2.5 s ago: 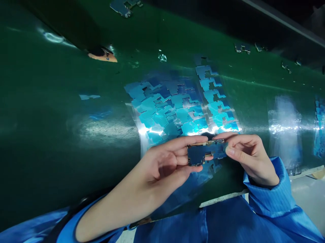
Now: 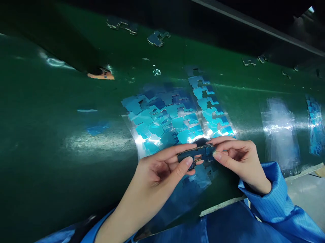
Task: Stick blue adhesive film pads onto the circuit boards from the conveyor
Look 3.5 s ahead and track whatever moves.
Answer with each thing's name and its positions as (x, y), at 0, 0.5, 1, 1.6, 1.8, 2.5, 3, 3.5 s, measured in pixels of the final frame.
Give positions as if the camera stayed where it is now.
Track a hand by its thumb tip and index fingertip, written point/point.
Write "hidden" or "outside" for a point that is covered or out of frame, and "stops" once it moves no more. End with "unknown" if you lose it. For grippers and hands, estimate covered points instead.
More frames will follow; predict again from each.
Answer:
phone circuit board: (196, 155) (193, 153) (191, 142) (199, 135) (206, 128) (230, 53) stops
blue adhesive film pad: (196, 153) (195, 150) (191, 146) (195, 147) (199, 142) hidden hidden hidden
blue adhesive film pad: hidden hidden hidden hidden hidden hidden (192, 141) (197, 153)
left hand: (199, 158)/(196, 148) (198, 154)/(195, 144) (191, 150)/(191, 137) (194, 150)/(196, 141) (179, 137)/(188, 126) (141, 126)/(156, 122) (187, 144)/(182, 160) (192, 146)/(188, 151)
right hand: (212, 155)/(214, 156) (223, 139)/(221, 138) (213, 154)/(208, 135) (210, 153)/(208, 156) (213, 145)/(213, 146) (204, 136)/(203, 112) (199, 149)/(195, 136) (203, 154)/(199, 141)

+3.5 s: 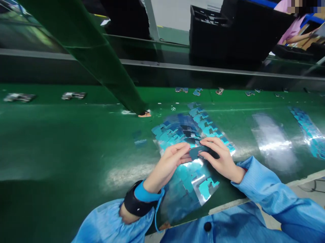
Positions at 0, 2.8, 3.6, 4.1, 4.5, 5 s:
phone circuit board: (74, 96) (90, 93) (186, 148) (189, 151) (192, 154) (191, 155)
blue adhesive film pad: (199, 152) (211, 141) (204, 145) (195, 155) (192, 153) (191, 154)
left hand: (194, 145)/(193, 152) (90, 87)/(89, 87) (182, 148)/(185, 143) (183, 152)/(187, 143) (187, 163)/(191, 145) (186, 163)/(190, 145)
right hand: (203, 154)/(199, 144) (220, 146)/(224, 142) (213, 145)/(215, 146) (205, 151)/(207, 153) stops

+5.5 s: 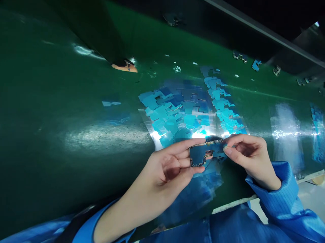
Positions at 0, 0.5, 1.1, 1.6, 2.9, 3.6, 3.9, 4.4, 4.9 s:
phone circuit board: (207, 153) (206, 152) (205, 152) (204, 151) (205, 144) (228, 64) stops
blue adhesive film pad: (207, 152) (206, 151) (205, 150) (204, 150) (205, 142) (228, 64) stops
blue adhesive film pad: hidden hidden hidden hidden hidden hidden hidden (209, 136) (198, 165)
left hand: (203, 165)/(208, 140) (204, 166)/(207, 141) (207, 161)/(207, 140) (207, 157)/(206, 141) (207, 156)/(207, 144) (165, 131)/(170, 123) (164, 126)/(170, 120) (205, 155)/(197, 154) (204, 152)/(195, 150)
right hand: (222, 150)/(225, 151) (221, 151)/(225, 151) (221, 151)/(225, 151) (221, 151)/(225, 151) (212, 152)/(208, 146) (239, 50)/(240, 42) (198, 155)/(195, 125) (209, 145)/(200, 128) (202, 164)/(193, 159)

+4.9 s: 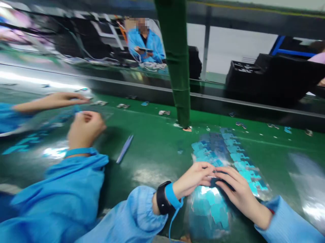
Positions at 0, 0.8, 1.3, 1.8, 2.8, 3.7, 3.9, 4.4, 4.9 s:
phone circuit board: (170, 113) (170, 113) (170, 113) (170, 113) (206, 115) (217, 166) stops
blue adhesive film pad: (215, 181) (219, 180) (221, 180) (224, 180) (239, 167) (221, 172) (220, 175) (219, 172) (218, 172)
left hand: (218, 167)/(214, 172) (216, 170)/(210, 155) (223, 191)/(214, 194) (218, 179)/(207, 192) (212, 115)/(210, 112) (214, 171)/(219, 165) (216, 176)/(220, 165) (215, 180)/(221, 163) (216, 179)/(220, 165)

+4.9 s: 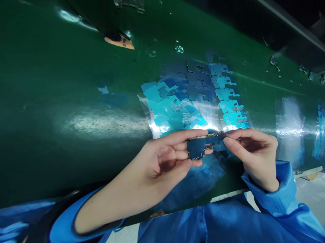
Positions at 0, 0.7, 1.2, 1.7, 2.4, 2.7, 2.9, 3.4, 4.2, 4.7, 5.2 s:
phone circuit board: (205, 145) (206, 144) (208, 142) (209, 140) (209, 139) (215, 138) (213, 139) (211, 145) (253, 52) (267, 46) hidden
blue adhesive film pad: (205, 145) (205, 144) (206, 143) (206, 141) (206, 138) (210, 136) (209, 137) (209, 140) (253, 52) (267, 46) hidden
phone circuit board: (130, 3) (130, 3) (130, 3) (130, 3) (130, 3) (130, 3) (130, 3) (130, 3) (130, 3) (210, 2) (160, 95)
left hand: (202, 162)/(209, 132) (203, 160)/(209, 132) (205, 156)/(207, 133) (206, 149)/(206, 133) (202, 144)/(204, 133) (205, 144)/(204, 131) (202, 144)/(204, 131) (200, 141)/(203, 127) (179, 131)/(181, 127) (172, 124)/(175, 121) (170, 108)/(173, 104)
right hand: (222, 142)/(228, 139) (222, 142)/(227, 139) (221, 142)/(226, 139) (221, 143)/(226, 138) (221, 142)/(224, 140) (226, 139)/(228, 135) (221, 149)/(221, 138) (227, 137)/(221, 133) (250, 41)/(252, 37) (211, 20)/(212, 19) (191, 128)/(191, 98)

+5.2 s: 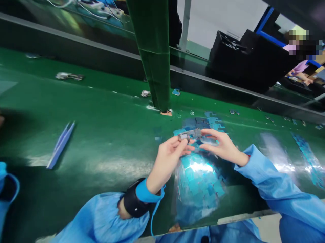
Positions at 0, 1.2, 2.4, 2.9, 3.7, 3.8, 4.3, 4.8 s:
phone circuit board: (190, 135) hidden (178, 174) (176, 172) (184, 188) (182, 184) (186, 179) (199, 150)
blue adhesive film pad: hidden hidden (201, 150) (200, 148) (206, 157) (207, 154) (206, 152) (215, 149)
right hand: (199, 152)/(198, 136) (207, 168)/(201, 161) (207, 158)/(204, 156) (208, 162)/(204, 162) (212, 154)/(209, 150) (215, 151)/(213, 148) (216, 153)/(216, 150) (225, 149)/(225, 150)

